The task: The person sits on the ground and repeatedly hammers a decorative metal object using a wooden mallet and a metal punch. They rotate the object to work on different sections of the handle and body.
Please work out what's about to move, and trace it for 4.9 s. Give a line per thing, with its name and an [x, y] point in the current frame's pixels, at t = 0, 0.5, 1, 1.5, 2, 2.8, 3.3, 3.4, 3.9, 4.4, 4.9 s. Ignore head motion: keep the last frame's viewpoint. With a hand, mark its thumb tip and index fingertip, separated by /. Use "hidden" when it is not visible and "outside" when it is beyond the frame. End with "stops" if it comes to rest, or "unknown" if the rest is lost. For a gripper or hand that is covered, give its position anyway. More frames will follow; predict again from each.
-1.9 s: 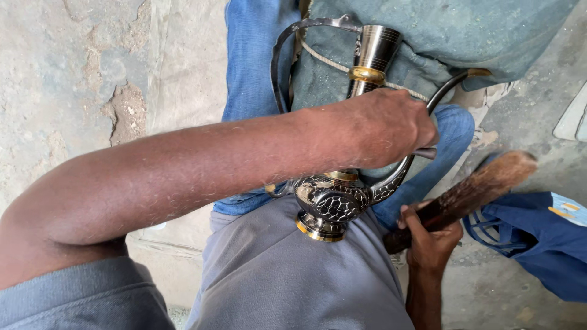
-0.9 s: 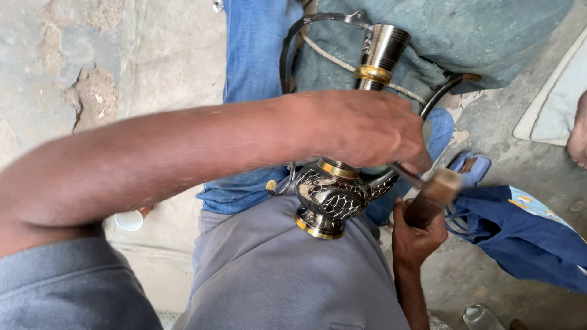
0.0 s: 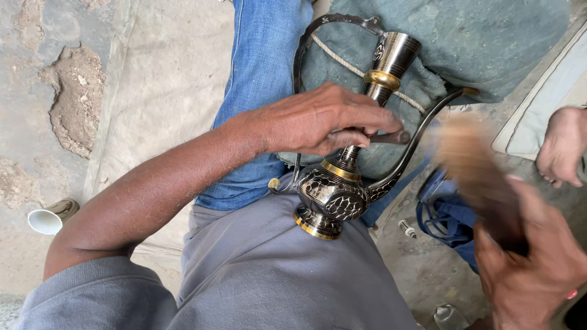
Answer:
wooden mallet stick: [484, 186] [475, 132] [460, 86] [568, 60] [529, 203] [467, 212] [463, 229] [474, 247] [510, 235] [566, 201] [581, 144]
metal punch: [383, 138] [371, 116] [359, 105] [355, 105] [399, 139] [402, 163] [396, 172] [394, 175] [386, 132] [378, 142] [355, 112]
left hand: [373, 147]/[399, 128] [362, 134]/[377, 100] [357, 130]/[358, 98] [357, 132]/[352, 100] [373, 144]/[399, 130] [388, 153]/[414, 154] [379, 163]/[414, 168] [376, 161]/[403, 167] [372, 149]/[395, 124] [368, 157]/[395, 131] [354, 138]/[352, 109]
right hand: [486, 212]/[516, 192] [500, 155]/[523, 128] [521, 122]/[532, 121] [516, 98]/[515, 97] [494, 198]/[512, 188] [420, 224]/[438, 218] [431, 231]/[446, 235] [435, 230]/[459, 235] [459, 235]/[497, 224] [501, 220]/[532, 194] [513, 164]/[530, 138]

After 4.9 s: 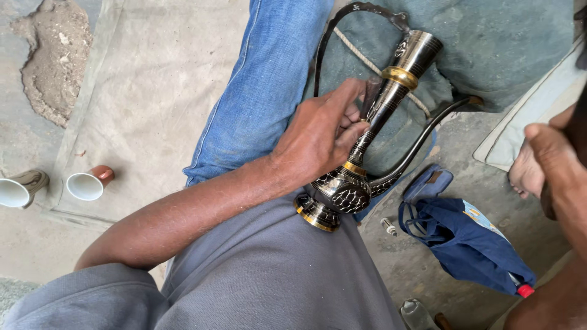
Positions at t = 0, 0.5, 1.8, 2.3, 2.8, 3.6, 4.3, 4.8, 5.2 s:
engraved black and gold metal ewer: [352, 166] [352, 166] [352, 166] [352, 166] [352, 166] [333, 159] [331, 169] [326, 164] [326, 164]
wooden mallet stick: [573, 151] [532, 216] [534, 231] [475, 200] [464, 206] [378, 239] [378, 239] [423, 193] [462, 209]
metal punch: [369, 100] [401, 139] [395, 142] [391, 148] [311, 67] [292, 126] [292, 102] [402, 107] [412, 109]
left hand: [364, 126]/[366, 96] [383, 151]/[418, 135] [377, 154]/[412, 137] [375, 159]/[408, 141] [324, 105]/[328, 76] [306, 127]/[300, 121] [291, 118]/[298, 102] [390, 125]/[413, 106] [396, 123]/[420, 106]
right hand: [508, 166]/[526, 143] [507, 204]/[526, 198] [466, 234]/[496, 236] [476, 226]/[501, 228] [417, 206]/[430, 204] [346, 185]/[341, 182] [349, 190]/[353, 183] [402, 204]/[409, 198] [432, 202]/[458, 194]

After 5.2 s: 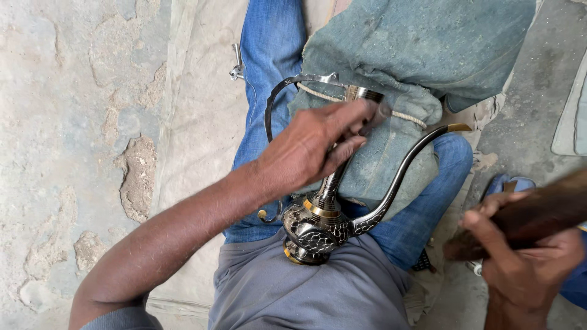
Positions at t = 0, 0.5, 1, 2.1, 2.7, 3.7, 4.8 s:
wooden mallet stick: [523, 218] [503, 146] [451, 186] [564, 156] [487, 102] [565, 161] [516, 136]
metal punch: [371, 122] [391, 128] [400, 144] [371, 121] [345, 112] [380, 136] [366, 119]
left hand: [364, 141]/[376, 116] [367, 135]/[394, 118] [374, 135]/[413, 129] [361, 138]/[379, 105] [350, 136]/[340, 96] [370, 148]/[396, 118] [360, 136]/[374, 99]
right hand: [473, 218]/[504, 200] [471, 197]/[484, 189] [424, 218]/[439, 215] [502, 180]/[513, 166] [538, 136]/[541, 120] [487, 209]/[514, 204] [522, 178]/[543, 139]

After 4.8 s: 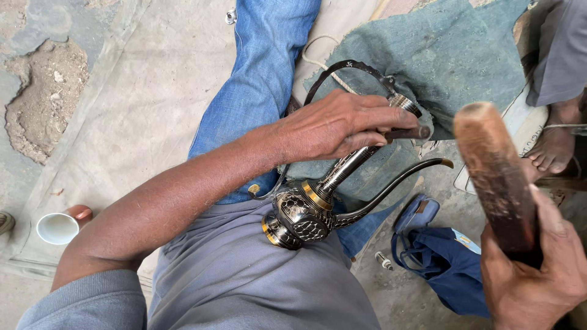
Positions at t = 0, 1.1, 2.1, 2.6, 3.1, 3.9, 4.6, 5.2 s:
engraved black and gold metal ewer: [318, 192] [318, 192] [318, 192] [318, 192] [318, 192] [330, 192] [303, 207] [284, 187]
wooden mallet stick: [497, 183] [510, 100] [559, 196] [567, 190] [565, 140] [361, 238] hidden hidden
metal punch: [402, 134] [394, 107] [395, 110] [400, 122] [402, 130] [345, 183] [284, 167] [223, 150]
left hand: [389, 146]/[417, 120] [383, 132]/[399, 99] [391, 138]/[401, 104] [391, 146]/[401, 120] [390, 155]/[405, 128] [346, 186]/[335, 168] [324, 175]/[339, 172] [233, 143]/[254, 138]
right hand: [494, 215]/[528, 195] [522, 178]/[521, 168] [511, 154]/[515, 149] [515, 163]/[522, 160] [505, 187]/[508, 182] [358, 233]/[377, 218] [326, 234]/[337, 216] [312, 226]/[314, 216]

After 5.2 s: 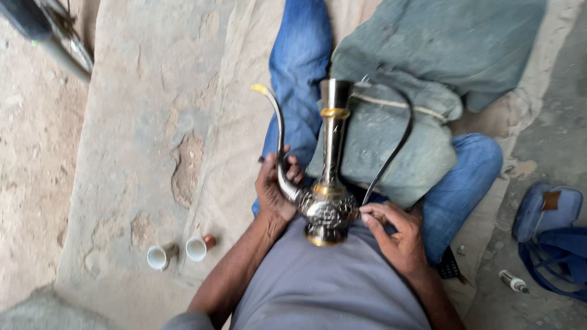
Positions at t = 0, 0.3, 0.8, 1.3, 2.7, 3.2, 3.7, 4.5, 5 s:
engraved black and gold metal ewer: [328, 185] [332, 185] [344, 188] [350, 182] [368, 156] [371, 149] [369, 167] [359, 165] [388, 194]
metal punch: [266, 160] [267, 159] [297, 158] [329, 158] [331, 111] [392, 102] [397, 121] [370, 100] [352, 87]
thin white rope: [390, 104] [390, 104] [390, 104] [390, 104] [390, 104] [390, 104] [390, 104] [390, 104] [377, 112]
grey-green cloth: [417, 73] [417, 73] [417, 73] [417, 73] [417, 73] [436, 19] [442, 49] [431, 63] [431, 63]
left hand: [271, 153]/[289, 147] [284, 153]/[292, 149] [306, 153]/[306, 140] [325, 167]/[328, 152] [315, 118]/[323, 91] [402, 108]/[374, 88] [404, 125]/[381, 99] [331, 68]/[337, 74] [360, 86]/[373, 75]
right hand: [366, 219]/[364, 207] [367, 227]/[363, 222] [366, 244]/[360, 239] [377, 240]/[371, 236] [428, 198]/[420, 195] outside outside [385, 190]/[385, 159] [420, 209]/[416, 197]

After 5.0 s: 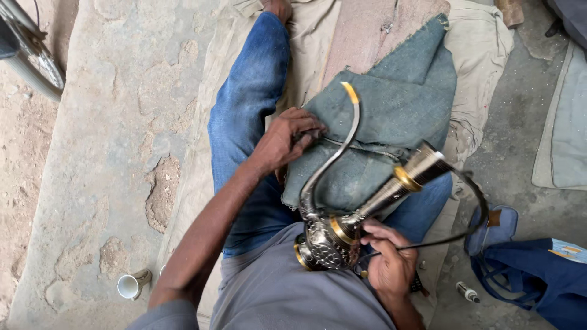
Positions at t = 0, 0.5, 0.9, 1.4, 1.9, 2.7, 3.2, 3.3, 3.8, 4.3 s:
engraved black and gold metal ewer: [349, 225] [367, 234] [361, 235] [350, 209] [348, 207] [351, 216] [347, 214] [343, 214] stops
metal punch: [312, 134] [305, 138] [274, 60] [294, 60] [311, 60] hidden hidden hidden hidden [275, 98]
thin white rope: [341, 144] [352, 151] [343, 112] [425, 153] [384, 126] [374, 184] [347, 180] [348, 182] [343, 176] [354, 180]
small shiny metal fitting: hidden hidden hidden hidden hidden hidden hidden hidden [259, 103] [269, 112]
left hand: [318, 133]/[329, 124] [326, 149]/[332, 134] [311, 79]/[307, 71] [473, 148]/[520, 124] [302, 73]/[307, 84] [294, 190]/[303, 174] [295, 113]/[298, 111] [312, 102]/[317, 98] [296, 136]/[299, 134] [279, 105]/[284, 91]
right hand: [378, 237]/[373, 227] [396, 241]/[390, 247] [390, 241]/[390, 253] [365, 213]/[361, 217] [369, 216]/[367, 210] [371, 237]/[362, 225] [363, 230]/[352, 225] [359, 234]/[350, 231] [365, 236]/[358, 236] [412, 206]/[409, 198]

